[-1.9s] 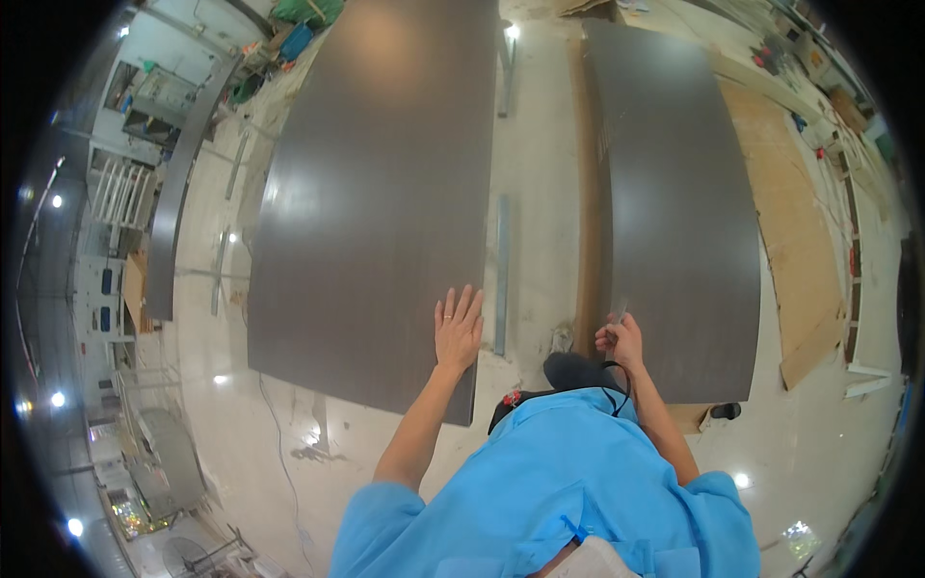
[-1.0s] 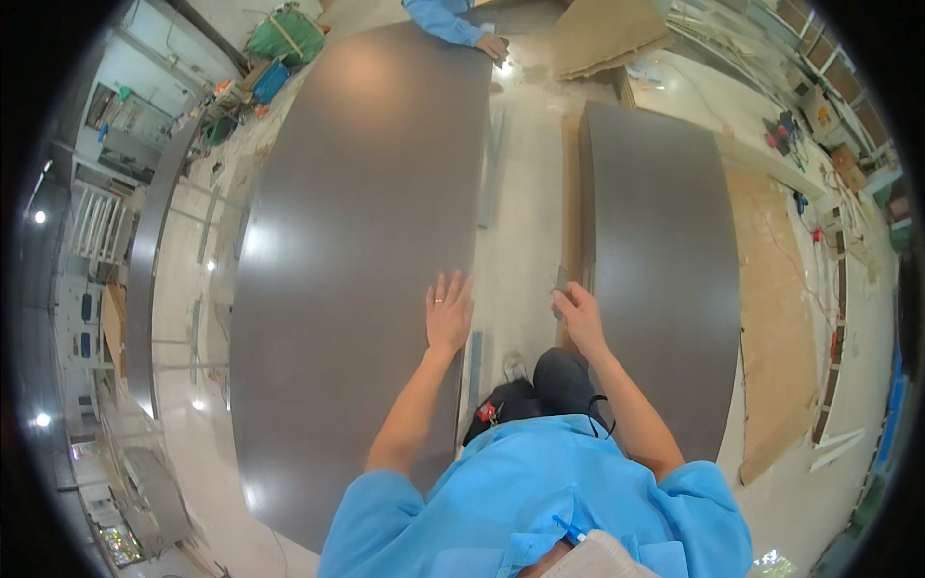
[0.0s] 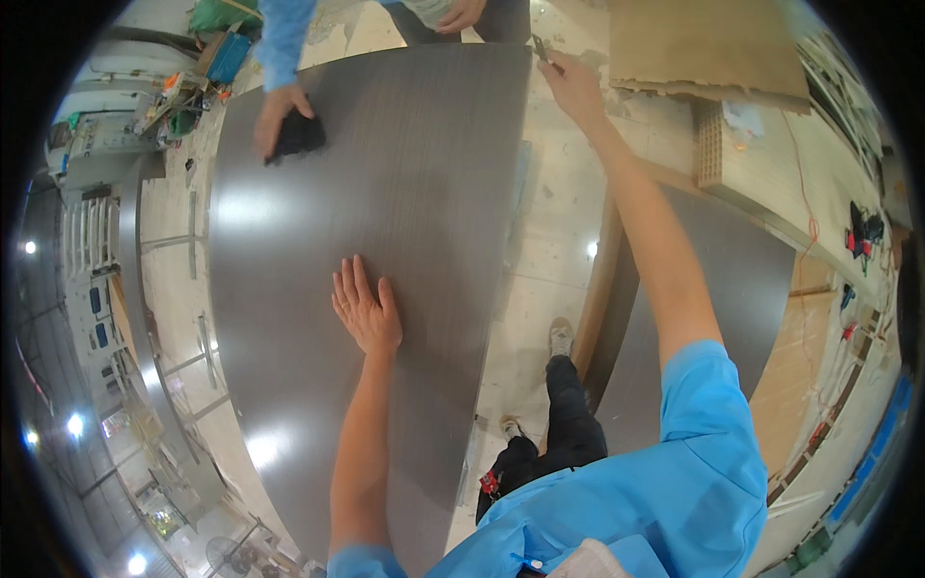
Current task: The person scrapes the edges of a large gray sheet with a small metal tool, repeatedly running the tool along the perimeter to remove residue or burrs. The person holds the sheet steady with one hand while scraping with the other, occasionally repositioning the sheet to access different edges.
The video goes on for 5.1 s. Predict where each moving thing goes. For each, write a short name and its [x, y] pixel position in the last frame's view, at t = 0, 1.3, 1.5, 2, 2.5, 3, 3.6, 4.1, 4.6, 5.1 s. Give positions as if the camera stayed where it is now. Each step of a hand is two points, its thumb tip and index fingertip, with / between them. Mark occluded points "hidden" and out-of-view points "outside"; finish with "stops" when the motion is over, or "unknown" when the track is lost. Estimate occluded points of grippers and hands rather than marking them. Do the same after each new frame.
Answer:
small metal scraper blade: [542, 52] [534, 39] [540, 37] [527, 177] [510, 214] [498, 296] [496, 322] [481, 362] [606, 189] [512, 61]
right hand: [541, 64]/[539, 53] [540, 55]/[532, 46] [539, 52]/[536, 43] [534, 183]/[509, 170] [531, 225]/[503, 210] [520, 313]/[495, 295] [516, 332]/[492, 310] [506, 366]/[481, 351] [610, 203]/[607, 196] [525, 72]/[517, 63]

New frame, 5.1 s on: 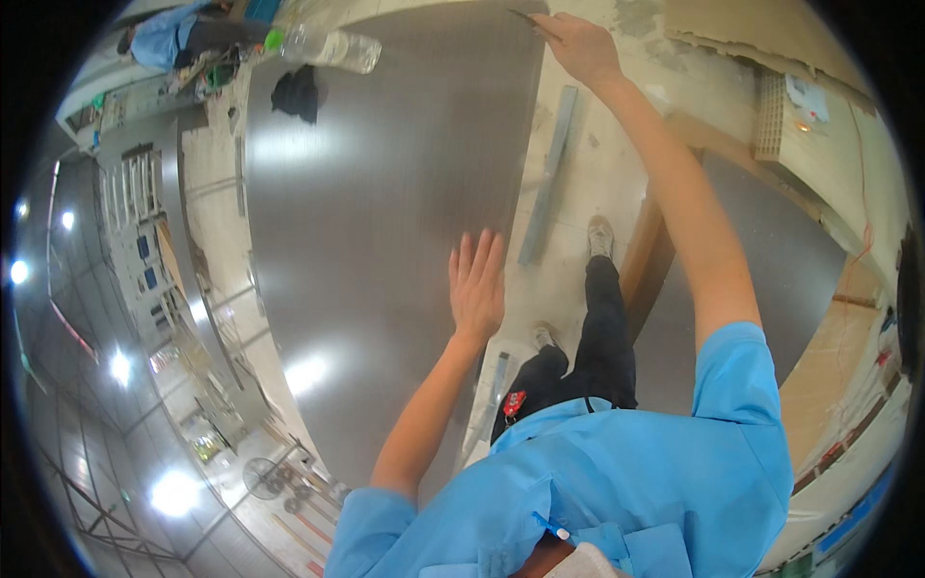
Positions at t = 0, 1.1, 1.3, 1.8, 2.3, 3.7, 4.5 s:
small metal scraper blade: [526, 17] [495, 332] [493, 329] [518, 232] [507, 243] [521, 236] [535, 421]
left hand: [499, 272]/[496, 238] [391, 386]/[376, 372] [391, 386]/[376, 372] [391, 391]/[375, 376] [392, 387]/[376, 373] [392, 381]/[376, 366] [486, 331]/[481, 304]
right hand: [540, 29]/[532, 19] [508, 341]/[489, 334] [502, 332]/[488, 325] [518, 241]/[511, 227] [518, 268]/[509, 252] [519, 251]/[520, 232] [536, 424]/[537, 419]

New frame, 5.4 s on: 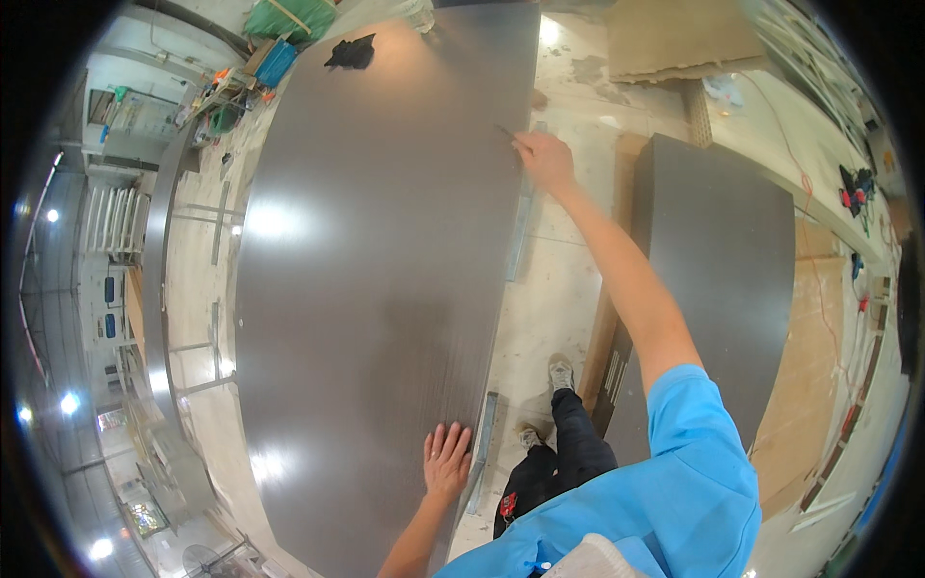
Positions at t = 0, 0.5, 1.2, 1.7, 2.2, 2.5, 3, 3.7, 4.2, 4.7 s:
small metal scraper blade: [509, 134] [505, 273] [508, 235] [513, 237] [501, 322] [518, 165] [483, 384] [483, 401] [523, 250] [529, 197]
left hand: [463, 452]/[461, 427] [341, 390]/[323, 381] stops
right hand: [517, 144]/[516, 139] [516, 282]/[502, 270] [515, 246]/[505, 233] [522, 248]/[510, 235] [517, 326]/[500, 314] [524, 175]/[521, 167] [507, 370]/[489, 361] [492, 410]/[481, 401] [524, 272]/[527, 259] [528, 211]/[531, 198]

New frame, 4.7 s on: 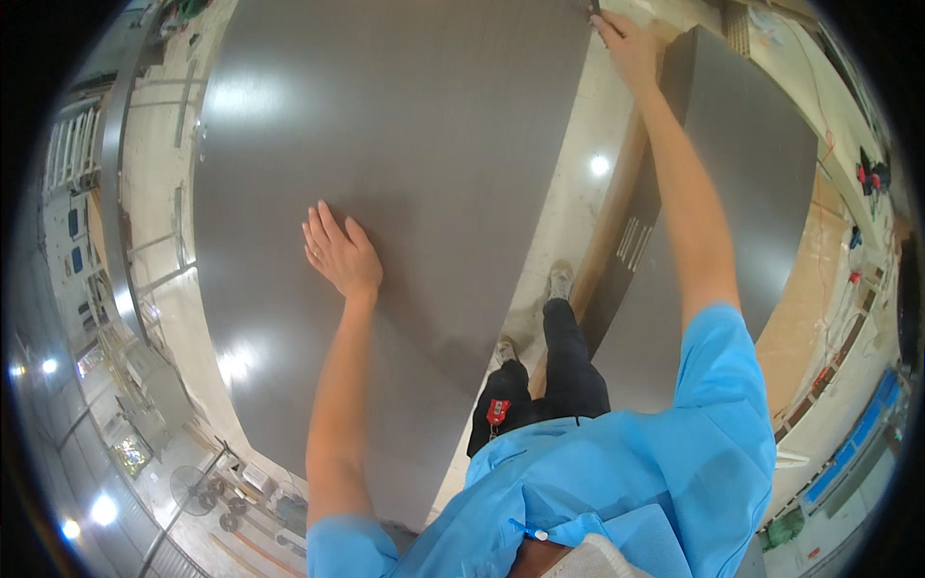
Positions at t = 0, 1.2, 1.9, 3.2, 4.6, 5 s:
small metal scraper blade: [594, 10] [481, 327] [460, 371] [508, 294] [494, 318] [460, 419]
right hand: [593, 21]/[593, 14] [497, 334]/[482, 323] [480, 373]/[468, 364] [508, 305]/[507, 291] [500, 334]/[493, 319] [463, 423]/[457, 421]

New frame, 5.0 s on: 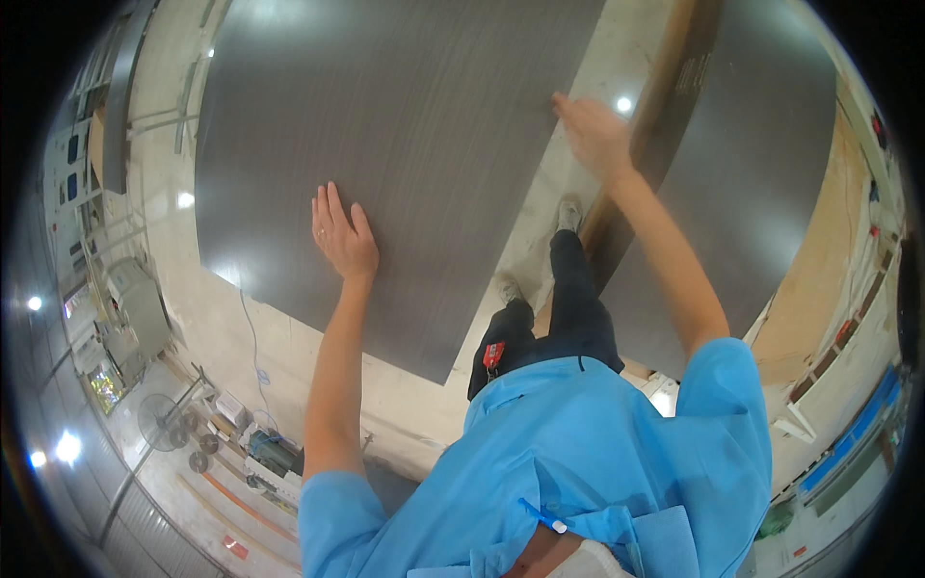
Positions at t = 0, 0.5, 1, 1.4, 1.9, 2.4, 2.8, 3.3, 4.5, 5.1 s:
small metal scraper blade: [556, 100] [535, 162] [587, 35] [493, 241] [523, 182] [482, 301] [460, 338] outside [484, 278] [567, 284]
right hand: [559, 114]/[553, 99] [542, 169]/[532, 153] [589, 42]/[589, 31] [506, 256]/[491, 242] [530, 206]/[518, 189] [486, 323]/[476, 308] [473, 340]/[464, 330] outside [484, 313]/[475, 300] [568, 301]/[569, 291]

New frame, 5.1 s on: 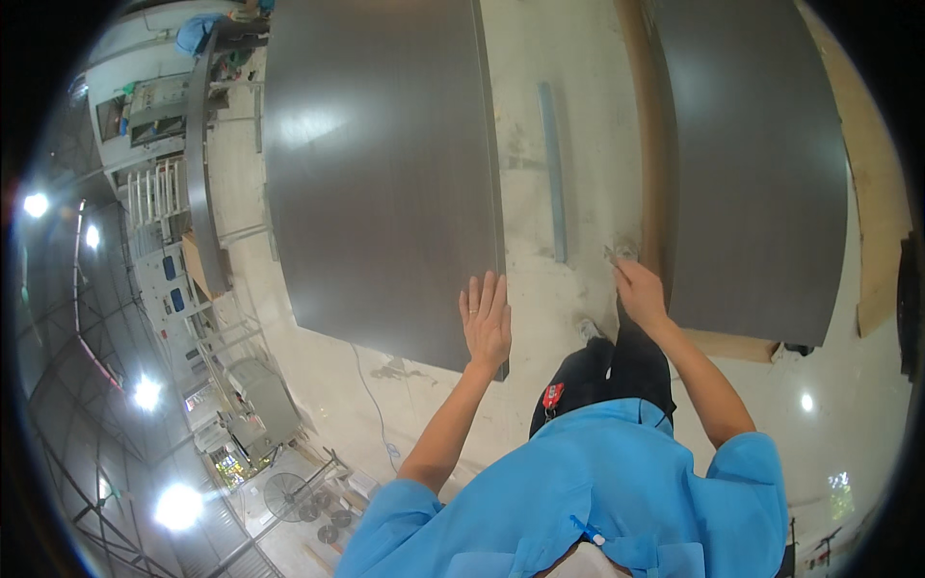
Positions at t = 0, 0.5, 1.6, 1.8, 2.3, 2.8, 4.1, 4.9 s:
small metal scraper blade: [611, 256] [624, 244] [478, 29] outside [487, 113] outside [512, 344] [550, 342]
left hand: [507, 304]/[498, 273] [478, 94]/[470, 70] [415, 25]/[405, 21] [406, 26]/[397, 26] [397, 30]/[402, 26] [407, 25]/[411, 23] [517, 252]/[514, 218] [530, 355]/[536, 346]
right hand: [618, 272]/[617, 263] [628, 257]/[627, 253] [499, 30]/[480, 26] outside [511, 122]/[484, 110] outside [529, 357]/[509, 345] [540, 346]/[544, 338]

